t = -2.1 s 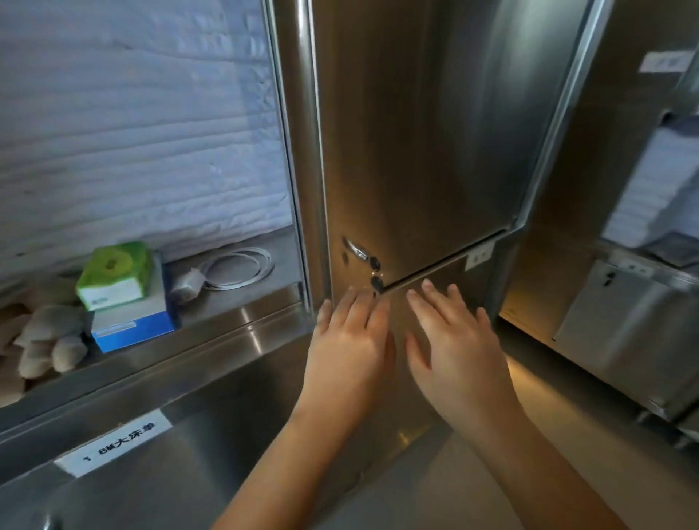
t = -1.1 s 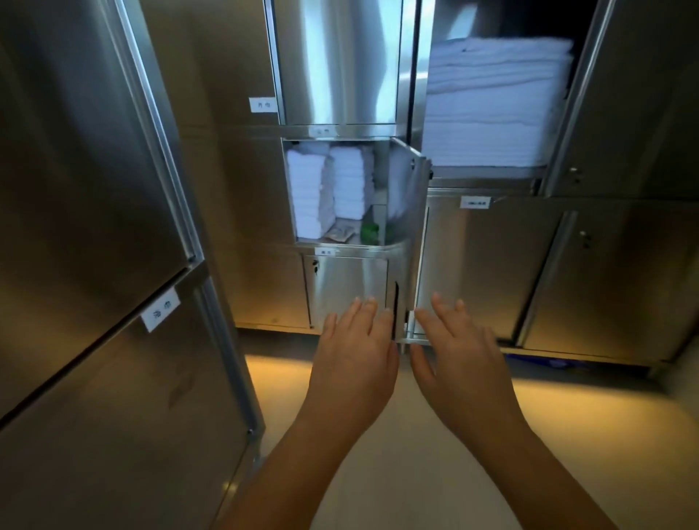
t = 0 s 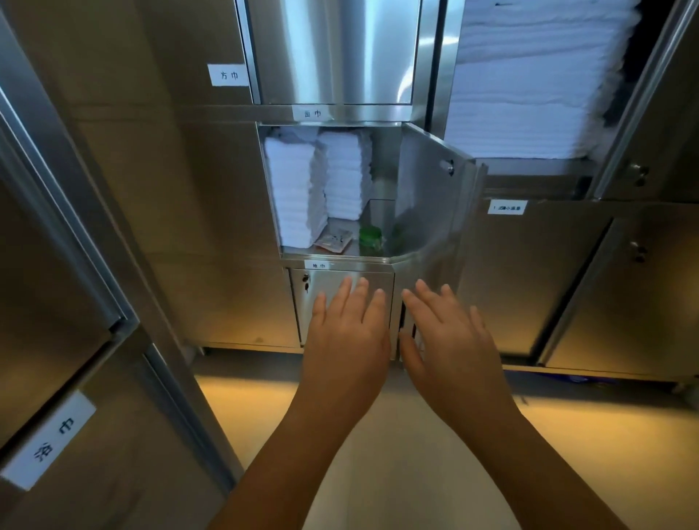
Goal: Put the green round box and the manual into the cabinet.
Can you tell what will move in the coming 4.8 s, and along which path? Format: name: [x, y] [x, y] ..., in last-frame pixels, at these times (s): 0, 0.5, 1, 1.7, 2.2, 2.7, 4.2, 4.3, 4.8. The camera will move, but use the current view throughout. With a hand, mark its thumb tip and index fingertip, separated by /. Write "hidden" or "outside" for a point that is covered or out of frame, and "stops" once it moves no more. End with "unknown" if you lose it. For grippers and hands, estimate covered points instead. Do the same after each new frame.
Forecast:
left hand: [380, 341]/[373, 301] [346, 272]/[341, 248] [344, 218]/[344, 199] [329, 211]/[329, 197] [345, 226]/[345, 222] [347, 242]/[347, 238] [345, 248]/[344, 242] stops
right hand: [397, 325]/[400, 278] [358, 255]/[361, 230] [359, 215]/[363, 198] [340, 210]/[346, 195] [352, 236]/[357, 222] [357, 248]/[361, 235] stops

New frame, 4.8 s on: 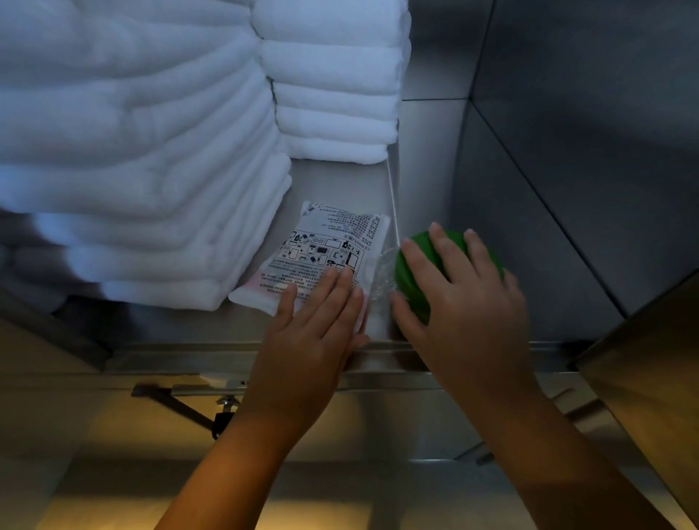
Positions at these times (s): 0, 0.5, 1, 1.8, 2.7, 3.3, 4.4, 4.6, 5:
green round box in plastic wrap: [444, 273] [450, 298] [450, 302] [495, 304] hidden hidden hidden hidden hidden
printed plastic packet (manual): [319, 262] [327, 285] [328, 294] [297, 311] hidden hidden hidden hidden hidden
left hand: [365, 318]/[350, 287] [364, 350]/[354, 300] [326, 348]/[349, 303] [347, 335]/[358, 275] unknown
right hand: [399, 290]/[417, 244] [405, 348]/[425, 266] [440, 357]/[431, 275] [471, 392]/[471, 268] unknown

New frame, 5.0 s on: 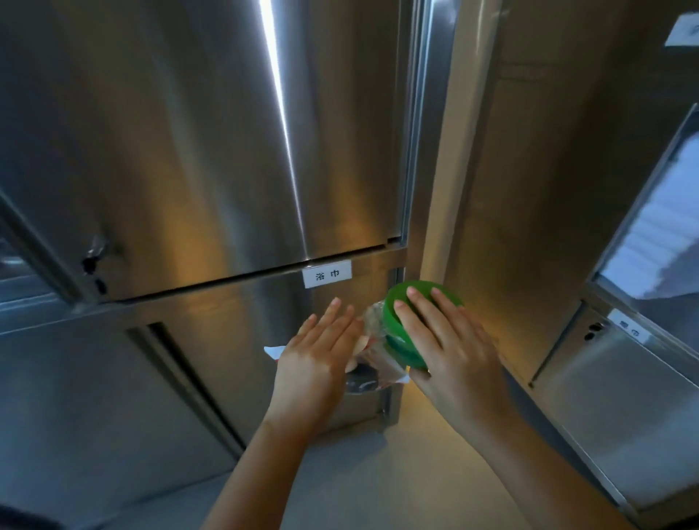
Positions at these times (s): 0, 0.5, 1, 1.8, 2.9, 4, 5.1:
green round box in plastic wrap: [423, 322] [299, 361] [15, 462] outside outside [14, 227] [13, 230]
printed plastic packet (manual): [355, 363] [240, 462] outside outside outside outside outside
left hand: [358, 330]/[355, 323] [209, 441]/[215, 406] outside outside outside outside outside
right hand: [408, 367]/[405, 306] [299, 404]/[272, 351] [56, 499]/outside outside outside [39, 260]/[14, 217] outside

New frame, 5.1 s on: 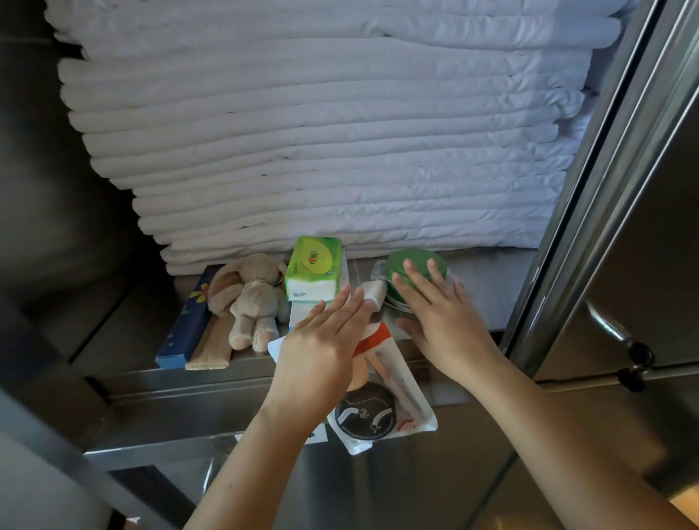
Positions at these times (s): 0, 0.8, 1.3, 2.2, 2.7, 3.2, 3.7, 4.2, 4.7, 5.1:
printed plastic packet (manual): [368, 385] [374, 363] [375, 326] [236, 283] [156, 293] [181, 297] stops
left hand: [349, 326]/[363, 305] [345, 341]/[372, 313] [366, 305]/[380, 291] [213, 300]/[246, 268] [144, 308]/[173, 281] [190, 320]/[201, 298] [206, 329]/[198, 302] [195, 330]/[197, 308] [202, 330]/[200, 305] [196, 336]/[205, 313]
right hand: [395, 314]/[392, 269] [369, 390]/[376, 302] [385, 335]/[373, 278] [251, 268]/[244, 236] [182, 274]/[176, 247] [218, 279]/[198, 248] [210, 330]/[207, 282] [189, 324]/[209, 284] [208, 330]/[209, 287] [228, 338]/[222, 291]

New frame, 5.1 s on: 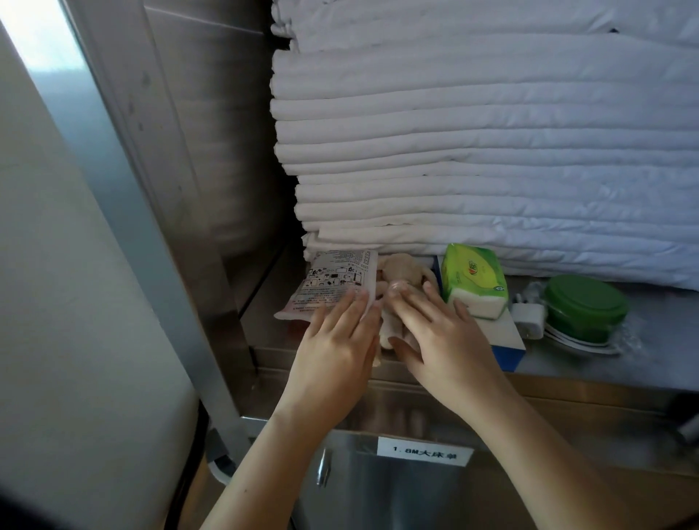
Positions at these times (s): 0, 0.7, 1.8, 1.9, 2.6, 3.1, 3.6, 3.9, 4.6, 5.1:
white and blue Anker box: [498, 331] [498, 331] [498, 331] [498, 331] [498, 331] [498, 331] [498, 331] [498, 331] [487, 318] [490, 321]
left hand: [373, 332]/[372, 309] [453, 398]/[452, 367] [489, 409]/[503, 370] [480, 402]/[493, 365] [462, 382]/[478, 342] [468, 378]/[479, 337] [476, 369]/[481, 338] [478, 365]/[482, 335] [462, 356]/[482, 327] [472, 356]/[481, 328]
right hand: [391, 338]/[388, 290] [485, 402]/[486, 346] [551, 420]/[552, 363] [543, 422]/[544, 367] [513, 389]/[509, 335] [501, 377]/[502, 333] [499, 377]/[499, 337] [497, 361]/[500, 332] [497, 355]/[504, 322] [495, 362]/[499, 324]

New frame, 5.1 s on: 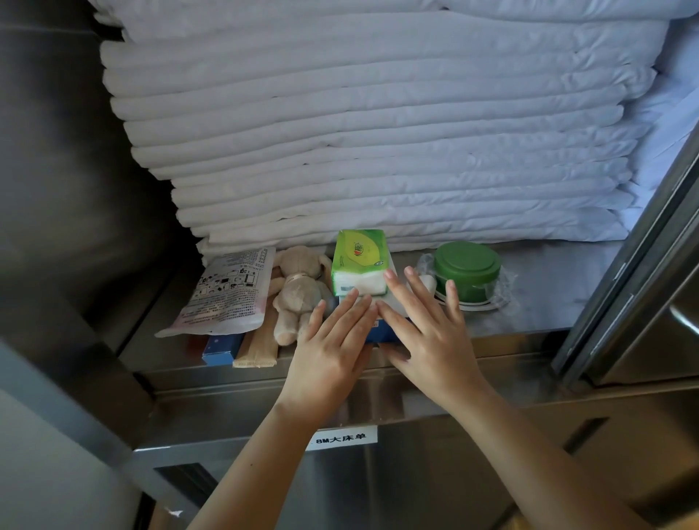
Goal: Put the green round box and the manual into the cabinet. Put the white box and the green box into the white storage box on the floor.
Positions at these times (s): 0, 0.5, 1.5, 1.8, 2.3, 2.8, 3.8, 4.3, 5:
white and blue Anker box: [370, 301] [373, 316] [376, 325] [363, 308] [363, 307] [363, 308] [371, 296] [370, 298] [371, 354]
green tissue pack: [362, 261] [362, 261] [368, 275] [396, 283] [399, 283] [398, 284] [431, 289] [431, 284] [436, 314]
left hand: [365, 337]/[369, 308] [364, 354]/[374, 323] [358, 357]/[366, 331] [359, 358]/[364, 331] [359, 359]/[364, 332] [357, 361]/[365, 334] [365, 359]/[385, 327] [369, 350]/[383, 323] [396, 434]/[397, 383]
right hand: [390, 337]/[386, 301] [395, 357]/[391, 320] [388, 301]/[387, 303] [417, 306]/[415, 308] [423, 333]/[391, 289] [422, 312]/[378, 288] [428, 313]/[410, 295] [429, 306]/[414, 293] [466, 348]/[431, 334]

